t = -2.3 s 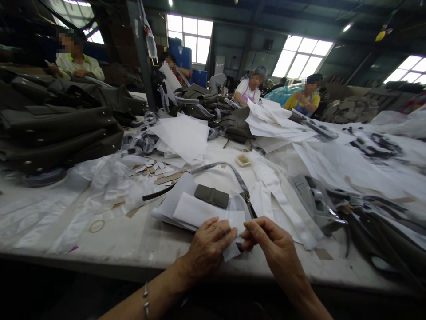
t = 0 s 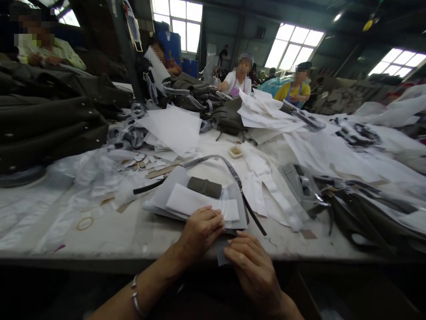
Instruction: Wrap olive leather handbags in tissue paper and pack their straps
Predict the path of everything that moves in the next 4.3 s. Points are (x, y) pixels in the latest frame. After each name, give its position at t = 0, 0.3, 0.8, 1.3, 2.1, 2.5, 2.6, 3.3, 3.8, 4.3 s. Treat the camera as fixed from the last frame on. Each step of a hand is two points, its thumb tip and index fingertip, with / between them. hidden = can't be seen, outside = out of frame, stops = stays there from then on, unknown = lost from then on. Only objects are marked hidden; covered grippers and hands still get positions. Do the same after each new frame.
white tissue strip: (224, 247) (221, 248) (225, 216) (225, 209) (227, 209) (226, 208) (225, 207) (227, 207) (225, 211) (225, 215)
left hand: (223, 226)/(225, 228) (222, 228)/(225, 230) (225, 232)/(224, 227) (220, 218)/(223, 219) (224, 231)/(232, 222) (222, 228)/(233, 222) (222, 228)/(233, 221) (221, 229)/(231, 222) (224, 229)/(232, 221) (224, 231)/(231, 221)
right hand: (238, 255)/(224, 254) (230, 261)/(223, 261) (226, 215)/(224, 218) (225, 209)/(226, 213) (294, 189)/(294, 189) (314, 185)/(316, 194) (312, 186)/(315, 195) (329, 210)/(331, 216) (261, 208)/(264, 214) (226, 213)/(226, 210)

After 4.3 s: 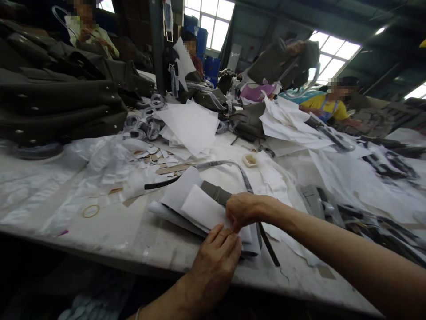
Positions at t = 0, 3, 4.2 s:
olive handbag in tissue with white strap packet: (208, 212) (210, 212) (220, 210)
white tissue strip: (238, 233) (239, 222) (247, 210)
left hand: (235, 252)/(244, 241) (239, 256)/(244, 238) (196, 228)/(202, 210)
right hand: (238, 230)/(240, 227) (230, 261)/(221, 237) (211, 233)/(205, 211)

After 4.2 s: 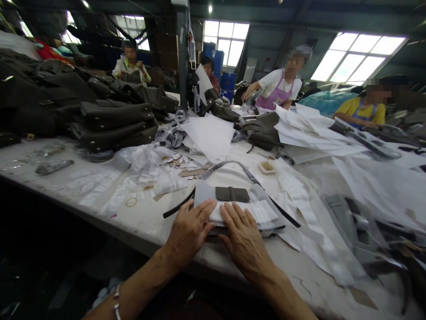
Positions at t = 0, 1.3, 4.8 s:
left hand: (211, 221)/(217, 205) (207, 228)/(213, 222) unknown
right hand: (225, 229)/(220, 209) (211, 236)/(215, 212) (283, 115)/(282, 120)

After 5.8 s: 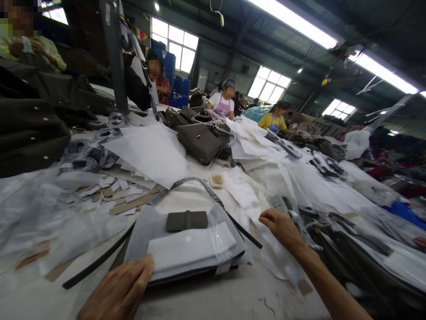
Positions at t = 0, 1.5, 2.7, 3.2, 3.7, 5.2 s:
olive handbag in tissue with white strap packet: hidden (177, 255) (178, 238) (182, 236) (170, 206) (200, 251)
white tissue strip: (220, 244) (220, 244) (216, 229) (214, 226) (186, 187) (234, 252)
white tissue strip: hidden (164, 254) (132, 286) (120, 275) (108, 274) (172, 251)
right hand: (260, 218)/(260, 220) (171, 210)/(172, 217) (214, 317)/outside unknown

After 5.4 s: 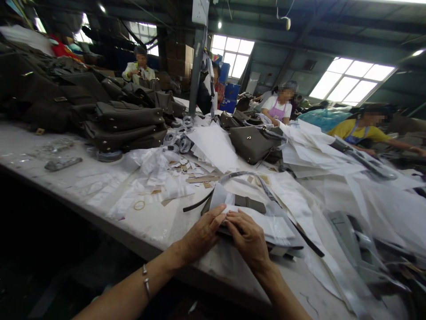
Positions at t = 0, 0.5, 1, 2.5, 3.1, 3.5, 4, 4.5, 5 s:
white tissue strip: (228, 212) (228, 207) (227, 220) (229, 227) (230, 235) (228, 220) (225, 214) stops
left hand: (211, 231)/(228, 216) (219, 230)/(229, 226) (221, 232)/(230, 227) (227, 248)/(230, 228) (226, 235)/(231, 230) (226, 221)/(223, 232) (222, 216)/(224, 217) (231, 238)/(237, 225) (227, 236)/(238, 227)
right hand: (230, 223)/(224, 221) (239, 204)/(235, 205) (225, 202)/(224, 190) (234, 230)/(228, 231) (237, 238)/(229, 240) (232, 218)/(235, 228) (231, 217)/(231, 221) (233, 215)/(232, 217) (360, 234)/(357, 231)

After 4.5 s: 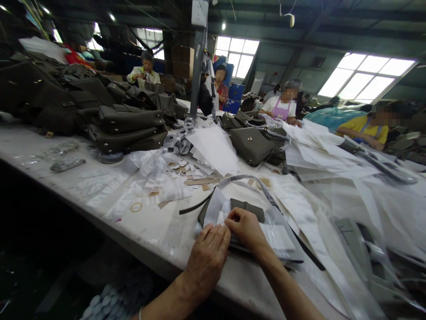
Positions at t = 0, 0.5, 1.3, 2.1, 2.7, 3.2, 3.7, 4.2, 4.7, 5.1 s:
white tissue strip: (222, 220) (223, 220) (226, 219) (223, 221) (219, 222) (223, 221) (223, 221) (223, 229) stops
left hand: (225, 245)/(232, 231) (221, 243)/(233, 233) (227, 242)/(234, 232) (222, 243)/(231, 231) (222, 244)/(229, 231) (220, 244)/(230, 232) (224, 239)/(230, 234) (213, 211)/(216, 212) (216, 221)/(220, 213) (218, 222)/(219, 217)
right hand: (229, 220)/(229, 222) (367, 245)/(364, 242) outside (349, 272)/(345, 271) (228, 227)/(226, 223) (226, 215)/(224, 205) (242, 200)/(239, 197) (288, 231)/(284, 232) (285, 232)/(281, 233) (282, 231)/(280, 234)

